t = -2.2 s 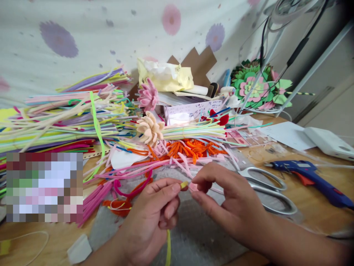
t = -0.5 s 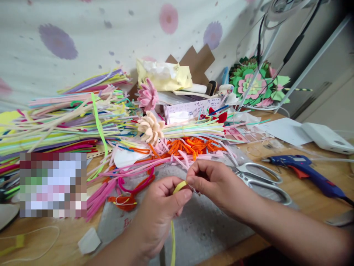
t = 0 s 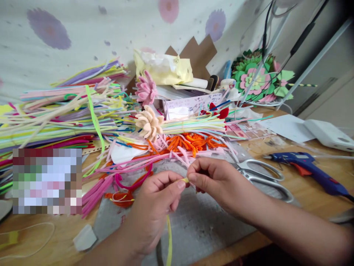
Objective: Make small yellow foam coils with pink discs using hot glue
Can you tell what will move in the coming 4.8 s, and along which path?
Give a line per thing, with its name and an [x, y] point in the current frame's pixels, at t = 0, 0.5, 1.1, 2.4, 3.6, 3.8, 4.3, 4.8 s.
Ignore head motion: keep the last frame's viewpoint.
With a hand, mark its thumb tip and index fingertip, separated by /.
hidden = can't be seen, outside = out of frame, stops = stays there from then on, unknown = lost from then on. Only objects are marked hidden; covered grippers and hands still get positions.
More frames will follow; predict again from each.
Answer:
yellow foam strip: [169, 225] [171, 227] [166, 244] [170, 238] [168, 245] [166, 250] [175, 194] [172, 192]
left hand: [188, 180]/[187, 189] [187, 183]/[190, 192] [185, 186]/[189, 197] [184, 187]/[189, 202] [183, 187]/[188, 203] [182, 189]/[188, 202] [182, 190]/[188, 196] [183, 188]/[190, 198]
right hand: [188, 177]/[192, 186] [190, 181]/[191, 182] [185, 191]/[190, 184] [192, 180]/[190, 187] [187, 191]/[193, 187] [184, 196]/[194, 190] [195, 186]/[196, 189] [192, 187]/[192, 191]

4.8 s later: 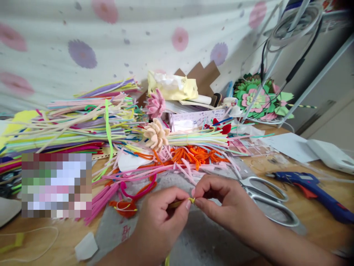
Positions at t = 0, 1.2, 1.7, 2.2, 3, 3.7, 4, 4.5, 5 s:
yellow foam strip: [177, 204] [181, 204] [171, 261] [179, 205] [173, 236] [173, 247] [171, 247] [173, 251] [171, 243]
left hand: [187, 200]/[193, 211] [186, 202]/[196, 205] [187, 201]/[197, 206] [187, 201]/[194, 208] [188, 198]/[190, 204] [190, 201]/[192, 209] [191, 201]/[193, 208] [193, 205]/[194, 212] [189, 195]/[189, 206]
right hand: [196, 200]/[196, 204] [199, 201]/[199, 205] [202, 200]/[195, 205] [201, 201]/[197, 203] [201, 197]/[194, 199] [199, 199]/[191, 204] [197, 200]/[195, 205] [193, 205]/[200, 205] [196, 187]/[193, 200]

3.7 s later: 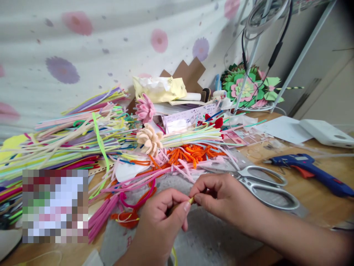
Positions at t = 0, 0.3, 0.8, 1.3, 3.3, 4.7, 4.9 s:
yellow foam strip: [174, 253] [173, 253] [175, 258] [171, 250] [170, 232] [168, 246] [168, 247]
blue hot glue gun: [306, 166] [306, 166] [306, 166] [306, 166] [315, 155] [244, 195] [244, 196]
left hand: [189, 203]/[191, 211] [189, 202]/[191, 209] [191, 206]/[193, 214] [187, 197]/[188, 208] [180, 185]/[179, 194] [180, 193]/[185, 193] [180, 194]/[185, 194]
right hand: [196, 199]/[189, 205] [195, 201]/[193, 206] [191, 207]/[198, 205] [191, 188]/[190, 201] [308, 163]/[312, 170] [230, 221]/[233, 221] [230, 223]/[234, 222]

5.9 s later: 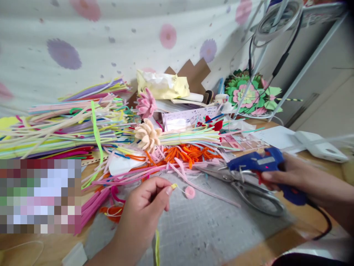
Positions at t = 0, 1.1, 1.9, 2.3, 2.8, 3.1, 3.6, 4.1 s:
yellow foam strip: [157, 236] [161, 241] [159, 247] [159, 246] [159, 242] [159, 241] [158, 250] [156, 240]
blue hot glue gun: [268, 166] [290, 171] stops
left hand: [170, 186]/[173, 192] [179, 196]/[182, 205] [177, 196]/[180, 206] [177, 199]/[181, 205] [175, 195]/[179, 201] [176, 194]/[180, 202] [177, 197]/[180, 204] [176, 192]/[176, 201]
right hand: [256, 169]/[263, 176] [183, 203]/[180, 202] [178, 202]/[183, 199] [178, 207]/[186, 197] [183, 210]/[182, 194] [178, 199]/[178, 195] [180, 195]/[184, 196] [196, 177]/[197, 184]

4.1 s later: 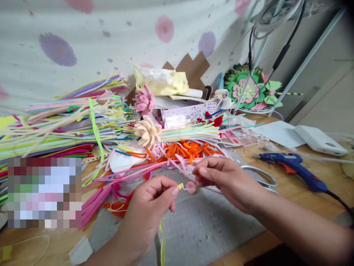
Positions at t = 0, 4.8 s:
yellow foam strip: [162, 231] [130, 230]
left hand: [180, 187]/[181, 195] [129, 186]/[117, 179]
right hand: [200, 171]/[201, 179] [263, 185]/[250, 172]

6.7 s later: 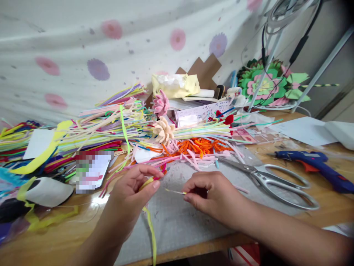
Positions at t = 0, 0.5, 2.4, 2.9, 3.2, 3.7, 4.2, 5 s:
yellow foam strip: [148, 216] [166, 197] hidden [122, 217] [121, 216] [124, 218] [184, 204] [183, 202]
left hand: [162, 181]/[159, 174] [186, 195]/[184, 187] unknown
right hand: [185, 198]/[182, 202] [189, 195]/[187, 200] [236, 173]/[232, 178] [229, 177]/[227, 184] [220, 171]/[220, 177] [218, 166]/[217, 172] [266, 243]/outside [206, 182]/[206, 179]

